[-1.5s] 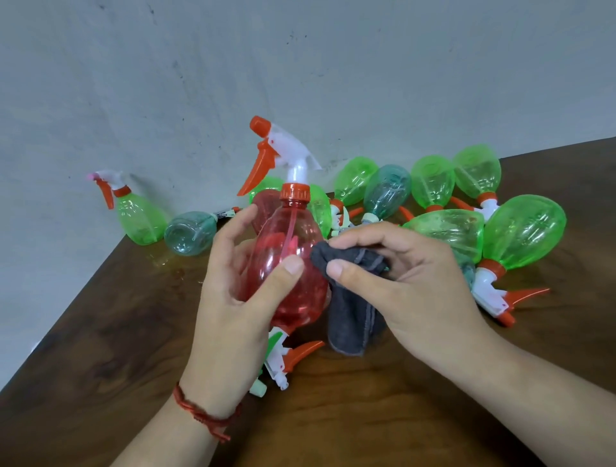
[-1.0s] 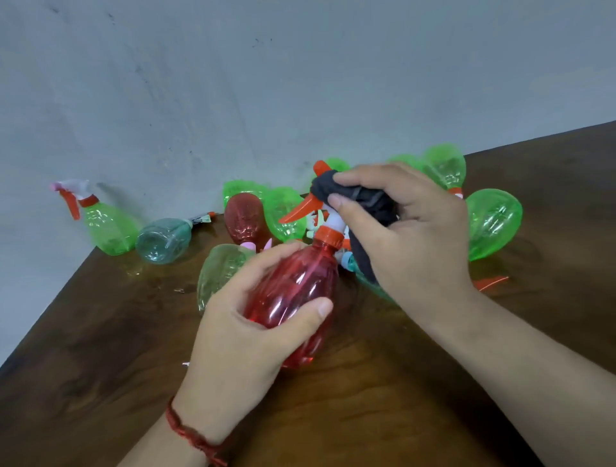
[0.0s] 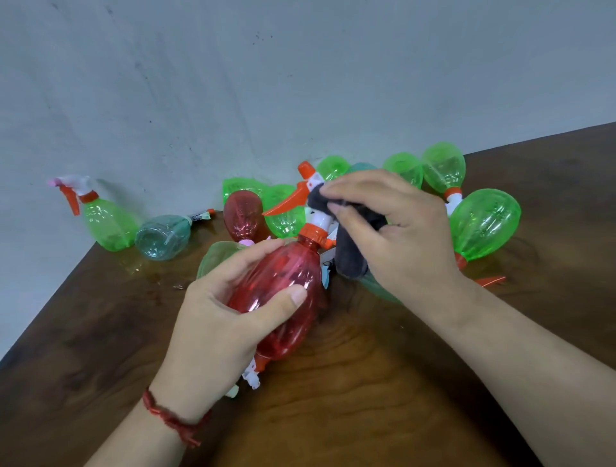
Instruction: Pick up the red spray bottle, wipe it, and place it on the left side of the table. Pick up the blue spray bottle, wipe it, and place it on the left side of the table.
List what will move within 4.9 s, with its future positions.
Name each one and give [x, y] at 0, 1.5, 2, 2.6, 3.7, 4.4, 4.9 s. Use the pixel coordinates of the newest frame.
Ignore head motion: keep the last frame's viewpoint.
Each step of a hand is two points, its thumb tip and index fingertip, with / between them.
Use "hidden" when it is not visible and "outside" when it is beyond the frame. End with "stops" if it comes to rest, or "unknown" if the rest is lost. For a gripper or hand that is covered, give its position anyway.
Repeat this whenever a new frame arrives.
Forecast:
red spray bottle with white and orange trigger: [282, 286] [209, 235] [104, 261] [146, 214] stops
blue-green spray bottle with grey trigger head: [165, 237] [165, 237] [165, 237] [165, 237] [174, 233] [273, 221] [288, 263]
dark grey cloth: [348, 234] [282, 302] [174, 273] [185, 252] [229, 232] [329, 241] [344, 245]
left hand: [303, 297]/[289, 247] [214, 252]/[185, 212] [121, 265]/[74, 258] [134, 235]/[117, 229] [189, 224]/[165, 219] [307, 262]/[236, 184] [318, 320]/[271, 215]
right hand: [341, 204]/[328, 194] [276, 268]/[249, 243] [157, 241]/[125, 230] [169, 220]/[145, 211] [203, 203]/[207, 182] [322, 208]/[306, 190] [328, 227]/[325, 210]

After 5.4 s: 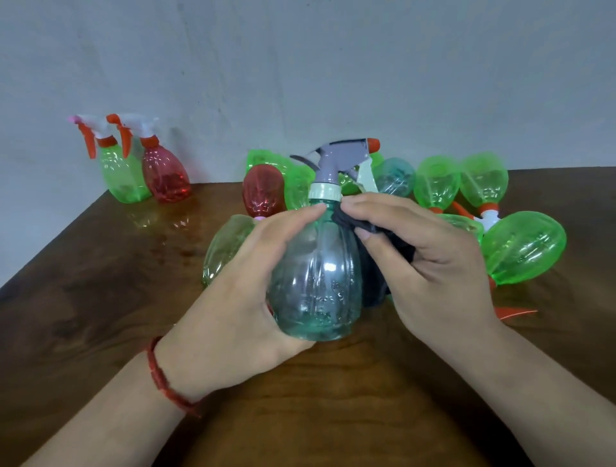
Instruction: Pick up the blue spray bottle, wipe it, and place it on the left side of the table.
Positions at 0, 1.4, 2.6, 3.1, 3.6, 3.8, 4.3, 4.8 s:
blue-green spray bottle with grey trigger head: [317, 270] [327, 260] [293, 237] [336, 278] [284, 232] [285, 230] [318, 251] [311, 249]
dark grey cloth: [372, 255] [369, 242] [331, 271] [369, 242] [339, 268] [339, 272] [343, 236] [358, 274]
left hand: [347, 370]/[336, 234] [353, 335]/[309, 209] [331, 293]/[277, 191] [356, 319]/[326, 214] [327, 284]/[261, 187] [324, 290]/[266, 186] [343, 315]/[293, 201] [337, 309]/[283, 202]
right hand: [368, 228]/[350, 208] [373, 233]/[354, 211] [352, 261]/[324, 263] [372, 227]/[356, 201] [358, 250]/[331, 232] [357, 249]/[331, 229] [368, 237]/[340, 215] [365, 240]/[337, 219]

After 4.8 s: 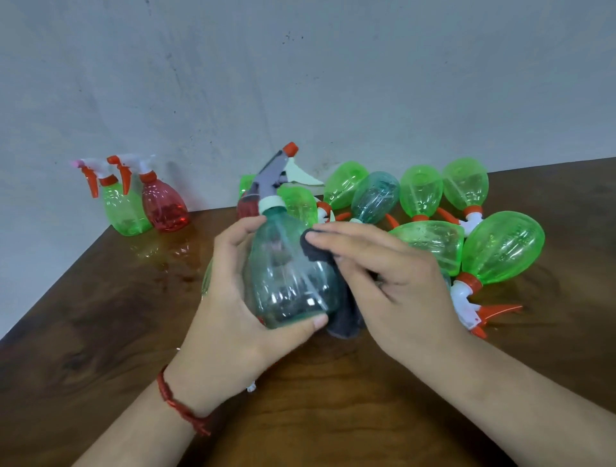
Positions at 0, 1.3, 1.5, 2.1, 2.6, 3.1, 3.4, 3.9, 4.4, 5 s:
blue-green spray bottle with grey trigger head: [288, 265] [302, 276] [271, 258] [312, 280] [257, 251] [312, 282] [273, 258] [309, 284] [269, 258] [317, 282]
dark grey cloth: [340, 284] [350, 275] [331, 287] [367, 281] [319, 293] [368, 285] [334, 289] [362, 288] [330, 287] [366, 276]
left hand: [323, 319]/[267, 224] [338, 334]/[291, 228] [317, 301]/[259, 215] [343, 347]/[303, 226] [304, 293]/[248, 205] [340, 348]/[303, 231] [318, 306]/[258, 214] [337, 342]/[301, 229] [319, 298]/[259, 215] [343, 343]/[302, 232]
right hand: [345, 252]/[316, 236] [350, 245]/[318, 231] [342, 261]/[310, 244] [357, 234]/[331, 216] [333, 276]/[295, 261] [352, 235]/[326, 219] [344, 259]/[312, 245] [352, 242]/[322, 226] [340, 264]/[307, 255] [357, 237]/[333, 218]

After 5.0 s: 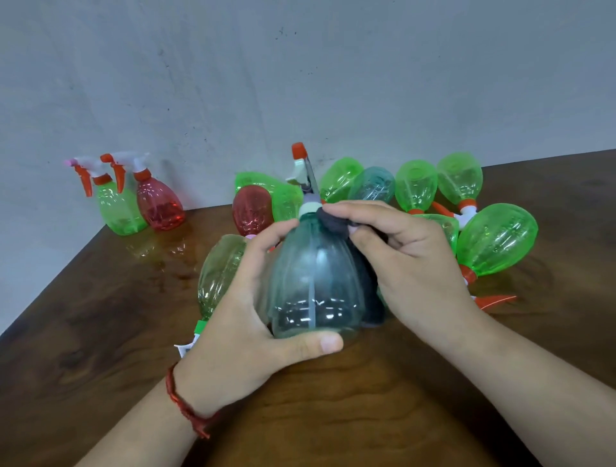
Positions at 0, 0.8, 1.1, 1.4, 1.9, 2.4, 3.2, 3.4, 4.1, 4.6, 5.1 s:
blue-green spray bottle with grey trigger head: [313, 274] [258, 251] [307, 273] [308, 276] [256, 246] [309, 274] [309, 273] [311, 277] [273, 251] [306, 280] [263, 249]
dark grey cloth: [362, 268] [324, 285] [358, 275] [356, 273] [326, 285] [357, 267] [361, 276] [361, 274] [332, 280] [352, 275] [328, 284]
left hand: [339, 334]/[298, 225] [308, 290]/[249, 207] [333, 335]/[296, 224] [338, 333]/[303, 223] [306, 286]/[244, 202] [338, 337]/[302, 220] [338, 337]/[296, 221] [336, 342]/[304, 222] [315, 299]/[259, 205] [322, 294]/[309, 226] [309, 292]/[250, 203]
right hand: [352, 229]/[328, 211] [331, 263]/[298, 254] [349, 235]/[321, 220] [351, 238]/[323, 224] [334, 258]/[303, 252] [351, 237]/[324, 219] [349, 230]/[321, 214] [354, 233]/[324, 220] [339, 247]/[308, 235] [347, 240]/[316, 227] [335, 258]/[300, 252]

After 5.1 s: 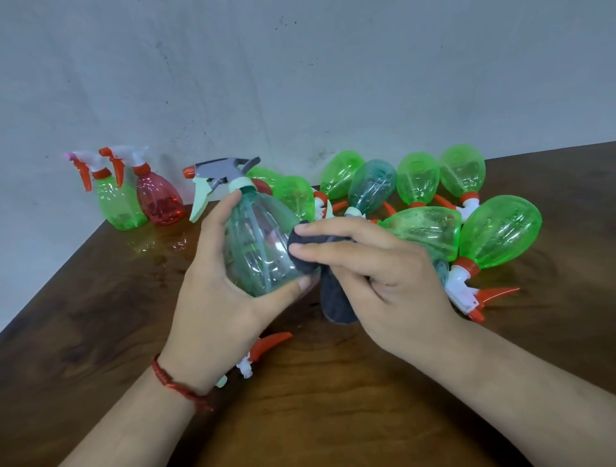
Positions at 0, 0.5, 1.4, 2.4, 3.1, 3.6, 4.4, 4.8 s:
blue-green spray bottle with grey trigger head: [264, 241] [311, 272] [322, 267] [307, 271] [250, 236] [311, 263] [305, 271] [282, 250]
dark grey cloth: [330, 276] [354, 266] [364, 233] [343, 252] [315, 268] [360, 257] [350, 276] [342, 273]
left hand: [311, 285]/[251, 194] [342, 323]/[306, 216] [354, 340]/[301, 212] [342, 320]/[296, 214] [305, 277]/[239, 189] [342, 330]/[301, 211] [329, 312]/[297, 219] [323, 294]/[258, 193]
right hand: [337, 250]/[301, 244] [353, 229]/[318, 221] [351, 211]/[342, 195] [340, 234]/[317, 214] [331, 261]/[302, 237] [347, 220]/[330, 199] [339, 239]/[314, 219] [334, 241]/[318, 216]

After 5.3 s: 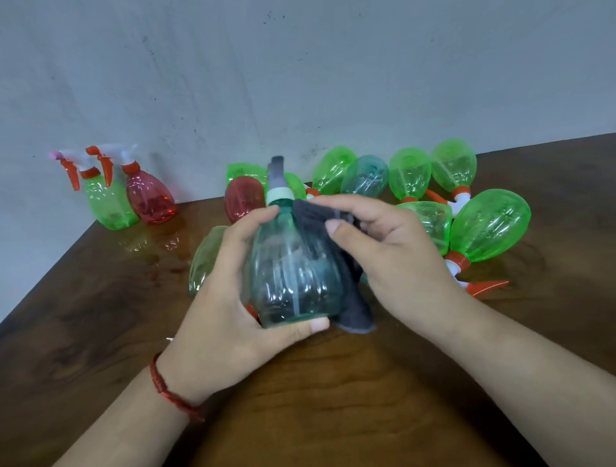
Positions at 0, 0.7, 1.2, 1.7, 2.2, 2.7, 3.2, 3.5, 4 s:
blue-green spray bottle with grey trigger head: [293, 263] [252, 240] [237, 227] [254, 223] [244, 228] [238, 222] [246, 233] [241, 226] [256, 247]
dark grey cloth: [345, 265] [315, 263] [310, 284] [321, 265] [296, 276] [309, 276] [322, 253] [310, 285] [321, 273]
left hand: [325, 319]/[277, 211] [303, 279]/[236, 198] [278, 266]/[213, 189] [235, 217]/[219, 186] [237, 225]/[215, 188] [244, 238]/[206, 184] [267, 251]/[236, 178] [272, 239]/[197, 175] [281, 261]/[216, 180]
right hand: [329, 227]/[308, 205] [318, 253]/[292, 230] [308, 247]/[292, 223] [317, 238]/[310, 204] [304, 278]/[281, 262] [306, 252]/[308, 234] [322, 234]/[317, 212] [305, 251]/[295, 231] [316, 239]/[310, 214]

